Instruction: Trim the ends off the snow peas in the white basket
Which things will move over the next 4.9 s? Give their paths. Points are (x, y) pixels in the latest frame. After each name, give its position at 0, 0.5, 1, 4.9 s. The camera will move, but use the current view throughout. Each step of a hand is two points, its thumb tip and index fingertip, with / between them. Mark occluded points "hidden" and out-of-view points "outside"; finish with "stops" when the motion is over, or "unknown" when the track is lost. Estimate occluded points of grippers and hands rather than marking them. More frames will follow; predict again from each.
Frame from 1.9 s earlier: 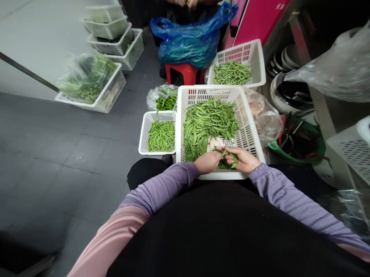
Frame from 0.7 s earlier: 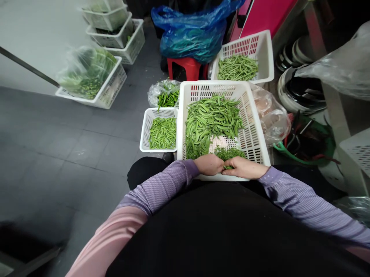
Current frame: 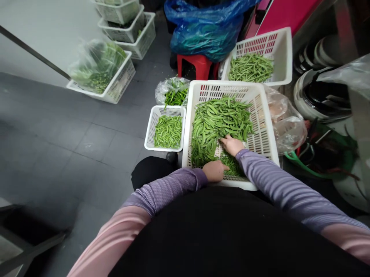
handful of snow peas: (241, 163) (244, 157) (245, 171) hidden
green snow pea pod: hidden (230, 152) (236, 165) hidden
left hand: (222, 173)/(226, 172) (226, 160)/(220, 162) (233, 174)/(229, 175) unknown
right hand: (224, 142)/(221, 142) (232, 145)/(233, 146) (230, 157)/(233, 159) unknown

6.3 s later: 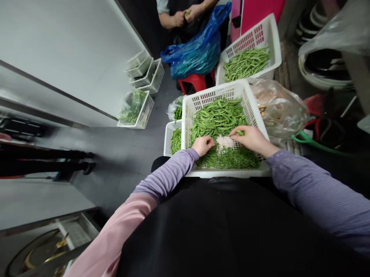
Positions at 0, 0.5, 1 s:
handful of snow peas: (240, 134) (232, 146) (243, 135)
green snow pea pod: hidden (222, 144) (230, 142)
left hand: (214, 145)/(214, 146) (221, 148)/(221, 148) (226, 146)/(229, 150)
right hand: (229, 138)/(231, 136) (226, 144)/(225, 145) (229, 136)/(232, 135)

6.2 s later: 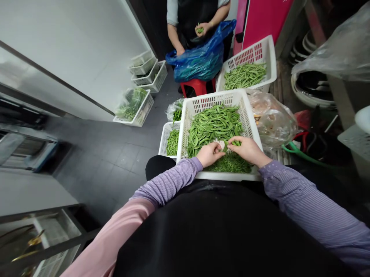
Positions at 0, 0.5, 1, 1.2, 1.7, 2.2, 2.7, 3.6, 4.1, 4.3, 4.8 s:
handful of snow peas: (236, 144) (237, 144) (244, 139) (235, 148) (272, 131) (238, 144) (234, 148) (231, 149) (239, 140) (240, 139) (264, 133)
left hand: (223, 153)/(220, 152) (220, 150)/(218, 155) (223, 152)/(225, 152) (220, 153)/(216, 157) (226, 159)/(228, 160) (207, 158)/(207, 158) (210, 168)/(211, 165) (225, 148)/(224, 153) (222, 156)/(224, 148) (219, 152)/(215, 154) (217, 158)/(220, 155)
right hand: (226, 146)/(227, 146) (228, 145)/(226, 144) (233, 140)/(232, 137) (229, 145)/(224, 142) (275, 116)/(276, 123) (226, 146)/(231, 144) (227, 151)/(230, 147) (228, 150)/(225, 147) (231, 144)/(230, 143) (232, 143)/(230, 136) (263, 117)/(263, 123)

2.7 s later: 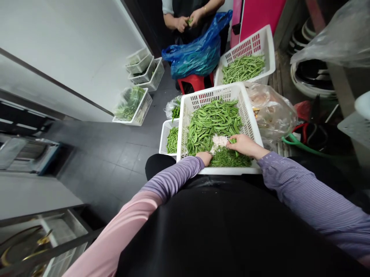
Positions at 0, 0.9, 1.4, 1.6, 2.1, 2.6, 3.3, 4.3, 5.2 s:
handful of snow peas: (233, 142) (230, 143) (238, 133) (239, 132) (262, 125) (243, 136) (232, 138) (228, 145) (231, 146)
left hand: (210, 163)/(211, 160) (223, 142)/(223, 147) (222, 150)/(223, 142) (218, 146)/(214, 148) (217, 153)/(220, 150) (210, 148)/(210, 148) (223, 137)/(223, 140) (220, 146)/(218, 150) (220, 138)/(222, 138)
right hand: (226, 145)/(229, 141) (227, 144)/(224, 142) (229, 138)/(229, 137) (230, 136)/(228, 130) (261, 109)/(261, 114) (230, 136)/(234, 134) (226, 140)/(225, 139) (224, 146)/(221, 144) (220, 144)/(222, 142)

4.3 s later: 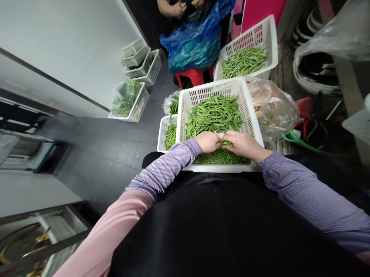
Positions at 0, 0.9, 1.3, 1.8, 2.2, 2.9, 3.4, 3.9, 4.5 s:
handful of snow peas: (228, 144) (231, 144) (239, 143) (243, 148) (241, 148) (272, 118) (230, 138) (231, 138) (237, 141)
green snow pea pod: hidden (218, 141) (227, 138) (227, 139) (225, 141) hidden hidden hidden hidden
left hand: (219, 145)/(217, 148) (220, 136)/(222, 136) (225, 136)/(226, 138) (211, 136)/(211, 140) (218, 142)/(220, 141) (209, 154)/(214, 150) (214, 142)/(214, 142) (218, 138)/(220, 138) (218, 142)/(219, 147)
right hand: (224, 145)/(220, 142) (219, 143)/(221, 141) (225, 133)/(229, 136) (227, 145)/(232, 146) (226, 146)/(231, 148) (267, 106)/(267, 108) (222, 142)/(224, 140) (222, 141)/(220, 138) (228, 133)/(229, 130)

